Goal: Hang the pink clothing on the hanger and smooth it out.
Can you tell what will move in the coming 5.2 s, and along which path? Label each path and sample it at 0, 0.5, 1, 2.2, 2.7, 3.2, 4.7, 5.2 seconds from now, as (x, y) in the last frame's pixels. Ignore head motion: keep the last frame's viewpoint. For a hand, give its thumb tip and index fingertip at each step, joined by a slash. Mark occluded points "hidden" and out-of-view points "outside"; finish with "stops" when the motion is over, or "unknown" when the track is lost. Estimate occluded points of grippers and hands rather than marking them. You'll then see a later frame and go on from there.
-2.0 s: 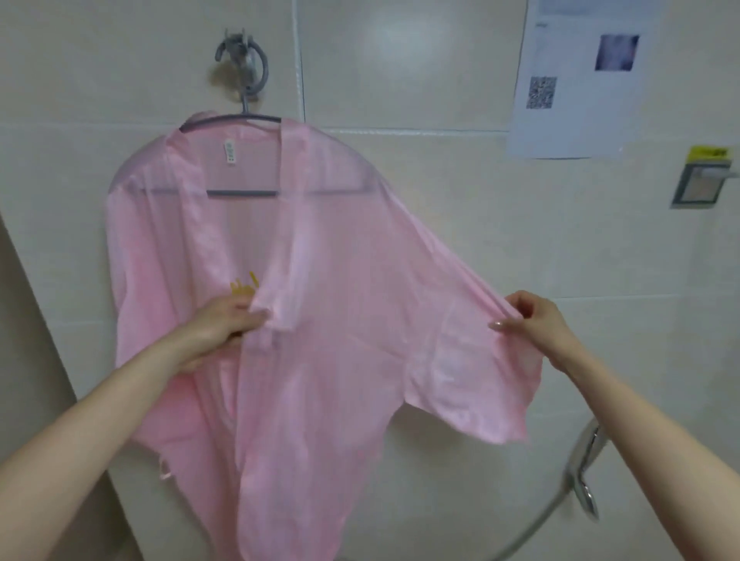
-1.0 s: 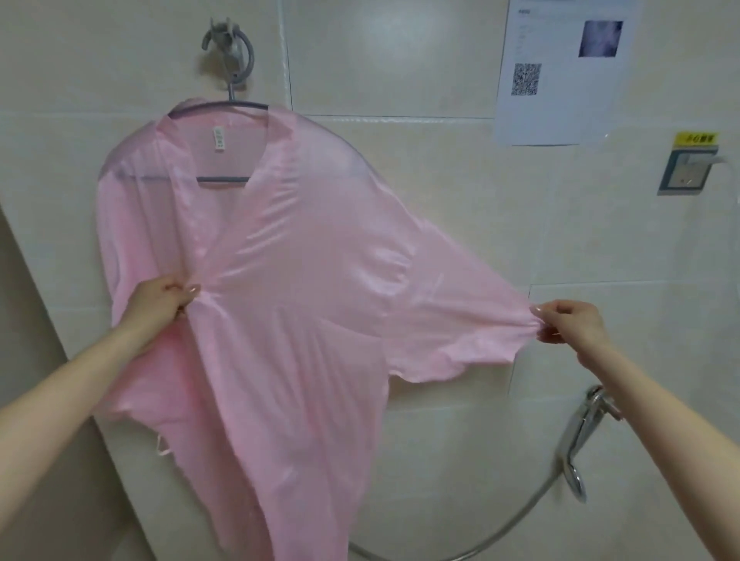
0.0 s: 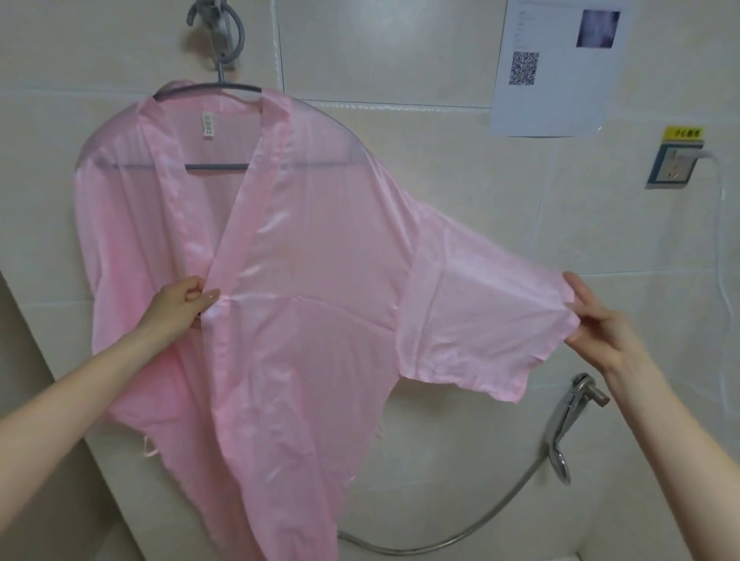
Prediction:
pink satin robe: (264, 301) (257, 296) (261, 298) (247, 281) (254, 284) (254, 291) (255, 301) (262, 316)
left hand: (216, 294)/(210, 305) (218, 299)/(230, 297) (246, 337)/(253, 332) (258, 358)/(263, 361) (250, 379)/(251, 377) (240, 416)/(238, 404) (272, 496)/(273, 483) (238, 491)/(239, 499)
right hand: (570, 310)/(562, 276) (516, 319)/(516, 304) (517, 305)/(511, 285) (485, 295)/(484, 304) (349, 380)/(359, 354) (368, 393)/(377, 390) (376, 439)/(395, 439) (390, 387)/(394, 399)

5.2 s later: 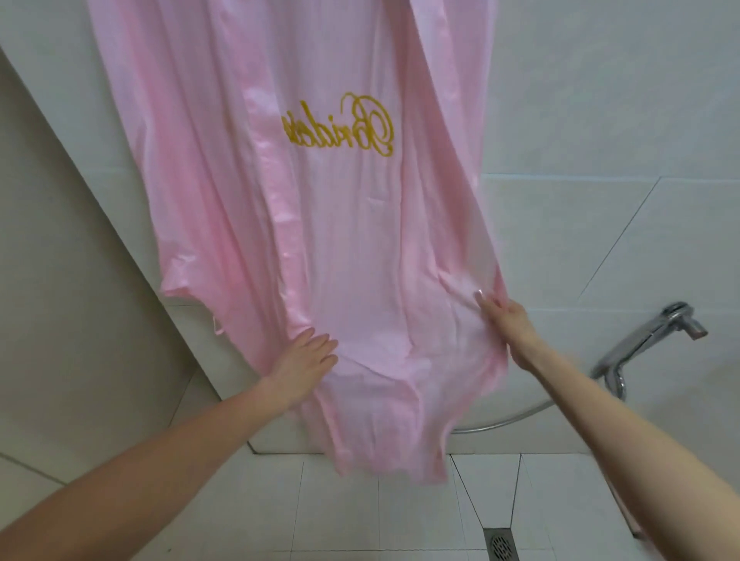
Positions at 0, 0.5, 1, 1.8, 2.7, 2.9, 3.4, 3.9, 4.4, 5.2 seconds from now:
pink satin robe: (330, 202) (333, 199) (314, 187) (320, 184) (330, 179) (338, 188) (311, 162) (311, 146) (312, 130) (323, 188)
left hand: (307, 372)/(307, 378) (323, 388)/(321, 374) (368, 322)/(353, 308) (303, 318)/(308, 324) (338, 187)/(320, 161) (340, 185)/(326, 156) outside outside outside (144, 140)/(131, 117)
right hand: (469, 295)/(470, 306) (570, 300)/(569, 283) (456, 314)/(447, 303) (440, 306)/(454, 285) (573, 264)/(573, 259) (607, 268)/(607, 263) (497, 54)/(514, 19) outside outside (478, 157)/(474, 146)

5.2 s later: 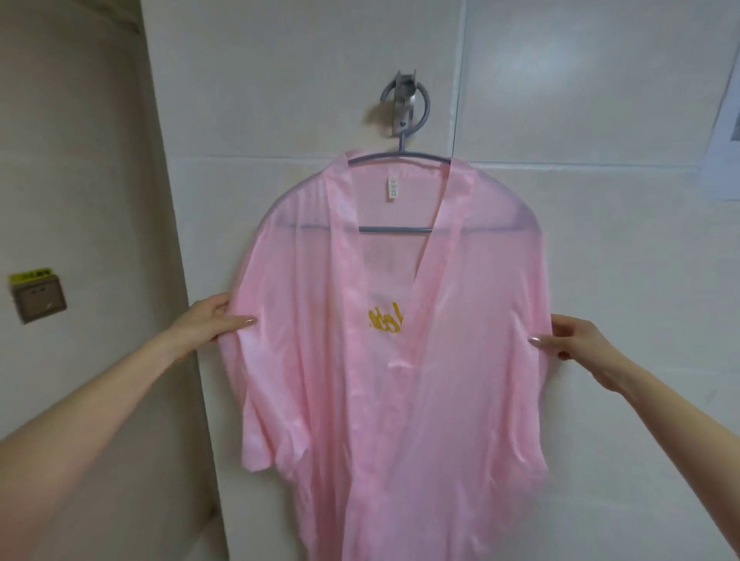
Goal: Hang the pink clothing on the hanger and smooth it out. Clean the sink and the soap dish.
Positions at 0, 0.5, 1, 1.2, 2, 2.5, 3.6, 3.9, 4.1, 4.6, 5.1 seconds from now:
pink satin robe: (393, 364) (384, 375) (383, 383) (381, 384) (404, 406) (393, 412) hidden hidden hidden hidden hidden
left hand: (261, 322)/(255, 303) (186, 393)/(187, 397) (173, 410)/(163, 408) (137, 412)/(145, 397) (120, 435)/(117, 445) (149, 526)/(124, 522) unknown
right hand: (532, 345)/(527, 335) (567, 430)/(569, 427) (575, 457)/(604, 461) (602, 467)/(621, 472) (701, 461)/(704, 461) (593, 468)/(597, 464) unknown

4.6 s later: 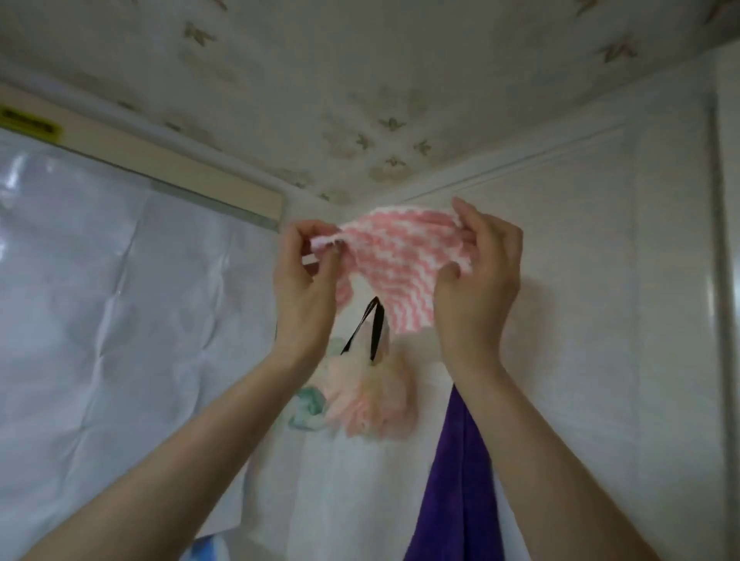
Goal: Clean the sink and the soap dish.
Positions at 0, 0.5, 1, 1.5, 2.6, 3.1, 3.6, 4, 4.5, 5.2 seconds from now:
pink and white striped cloth: (399, 257) outside outside outside outside outside outside hidden outside outside
left hand: (335, 244)/(335, 237) outside outside outside unknown
right hand: (459, 277)/(458, 207) outside outside outside outside outside outside unknown

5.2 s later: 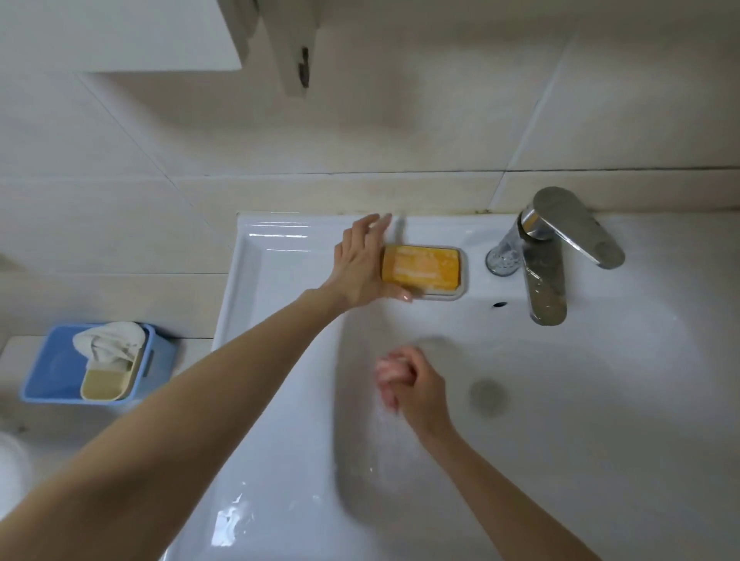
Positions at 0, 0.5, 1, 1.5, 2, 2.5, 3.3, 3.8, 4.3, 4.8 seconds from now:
pink and white striped cloth: (392, 376) (324, 332) (244, 416) (364, 495) (436, 424) (379, 490) outside (724, 368) (708, 257) (536, 297)
left hand: (416, 299)/(389, 221) (197, 407)/(189, 377) (207, 409)/(208, 388) (208, 410)/(203, 385) (271, 467)/(222, 373) (289, 469)/(243, 375) unknown
right hand: (392, 374)/(388, 364) (329, 342)/(315, 326) (238, 460)/(228, 459) (360, 507)/(354, 501) (437, 429)/(435, 414) (392, 489)/(378, 470) outside unknown

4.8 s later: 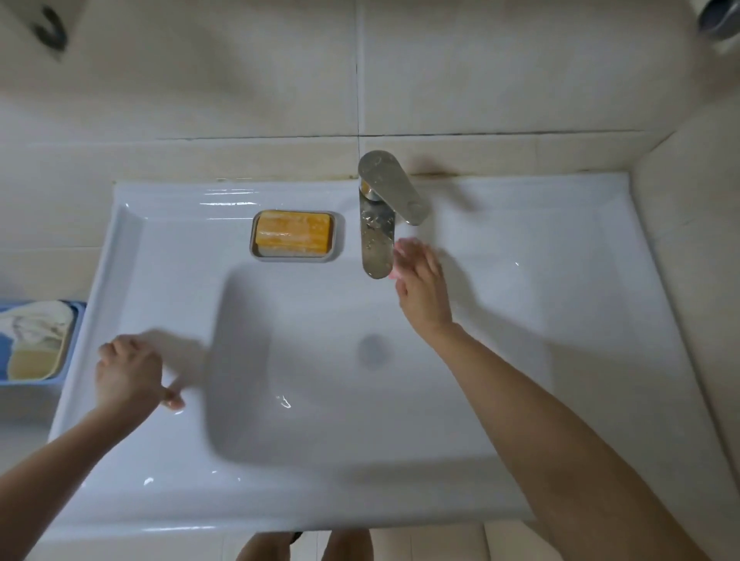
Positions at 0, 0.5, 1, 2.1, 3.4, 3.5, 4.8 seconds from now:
pink and white striped cloth: (402, 257) (383, 365) (384, 364) (401, 370) (386, 371) (385, 370) (423, 394)
left hand: (180, 420)/(129, 367) (182, 415)/(126, 355) (184, 411)/(124, 348) (187, 401)/(133, 346) stops
right hand: (409, 278)/(397, 255) (379, 369)/(388, 366) (381, 365)/(386, 348) (389, 353)/(389, 343) (384, 361)/(378, 371) (385, 362)/(379, 371) (417, 386)/(411, 365)

